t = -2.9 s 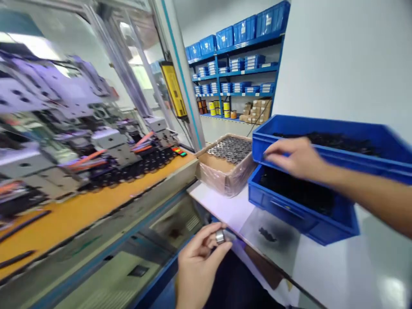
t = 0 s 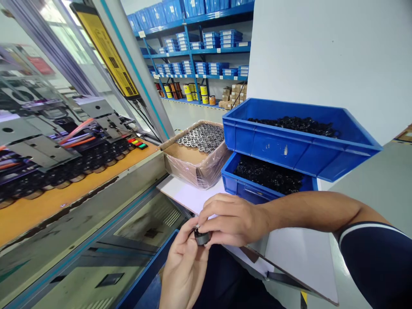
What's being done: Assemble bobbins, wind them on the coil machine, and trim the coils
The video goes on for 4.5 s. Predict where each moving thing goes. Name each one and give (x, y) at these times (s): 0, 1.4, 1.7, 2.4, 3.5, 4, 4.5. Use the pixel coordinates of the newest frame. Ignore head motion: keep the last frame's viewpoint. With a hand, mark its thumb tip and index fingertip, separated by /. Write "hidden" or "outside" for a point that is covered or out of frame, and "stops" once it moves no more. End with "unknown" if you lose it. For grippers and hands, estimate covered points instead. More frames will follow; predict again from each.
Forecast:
silver metal stator ring: hidden hidden hidden hidden (178, 251) (194, 242) (189, 247)
left hand: (194, 234)/(197, 218) (43, 194)/(33, 193) (140, 173)/(134, 169) (212, 156)/(210, 152) (185, 257)/(179, 251) (202, 245)/(193, 231) (200, 249)/(189, 232)
right hand: (203, 246)/(199, 232) (222, 202)/(215, 199) (248, 184)/(249, 188) (253, 186)/(252, 193) (195, 243)/(191, 241) (198, 234)/(194, 234) (198, 252)/(191, 239)

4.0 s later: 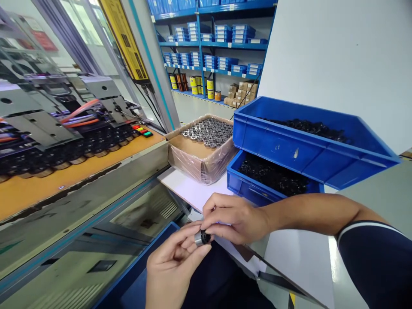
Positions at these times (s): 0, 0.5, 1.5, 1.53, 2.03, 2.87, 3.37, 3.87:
silver metal stator ring: (199, 239) (195, 243) (194, 245) (194, 245) (195, 247) (201, 245) (198, 276) outside
black plastic bobbin cap: (205, 236) (202, 242) (203, 244) (203, 244) (203, 246) (200, 258) (198, 267) outside
left hand: (207, 243)/(199, 227) (206, 247)/(196, 228) (205, 250)/(196, 230) (205, 250)/(196, 230) (206, 252)/(196, 234) (210, 248)/(196, 234) (202, 279)/(195, 272) outside
right hand: (206, 232)/(201, 231) (206, 251)/(199, 236) (208, 252)/(200, 236) (208, 253)/(200, 236) (206, 255)/(200, 237) (213, 254)/(203, 242) (206, 271)/(192, 266) unknown

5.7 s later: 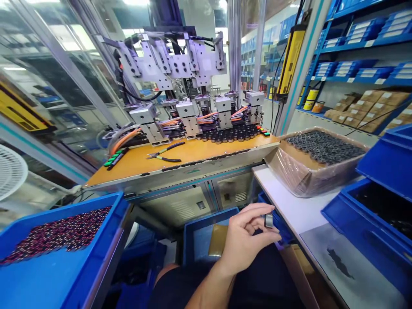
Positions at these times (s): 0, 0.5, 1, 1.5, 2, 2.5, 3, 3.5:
silver metal stator ring: (269, 221) (264, 214) (263, 218) (306, 236) (309, 240) (311, 244) (327, 244) (328, 240)
black plastic bobbin cap: hidden hidden hidden (315, 240) (326, 244) (322, 248) (328, 240) (325, 232)
left hand: (285, 239)/(276, 214) (269, 220)/(266, 206) (269, 224)/(266, 209) (317, 248)/(308, 225) (313, 249)/(314, 228) (322, 257)/(316, 232) (318, 245)/(326, 239) (317, 232)/(315, 220)

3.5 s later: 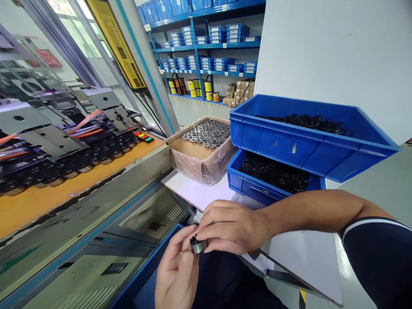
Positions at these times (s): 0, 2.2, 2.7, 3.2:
right hand: (204, 254)/(199, 241) outside outside outside

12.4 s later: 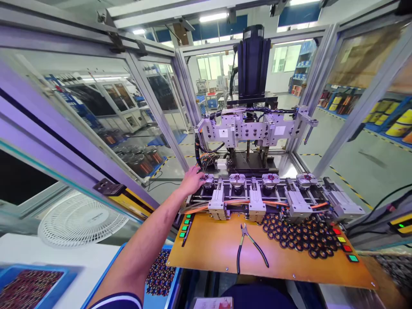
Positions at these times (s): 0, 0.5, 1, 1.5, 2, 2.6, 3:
copper-wound stator coil: (207, 179) (208, 179) (222, 197) (239, 230) (244, 228) (246, 231) (245, 227)
left hand: (207, 180)/(207, 173) (209, 182)/(210, 176) (224, 203)/(223, 201) (234, 239)/(238, 219) (235, 227)/(235, 231) (233, 221)/(234, 228) (239, 235)/(238, 241)

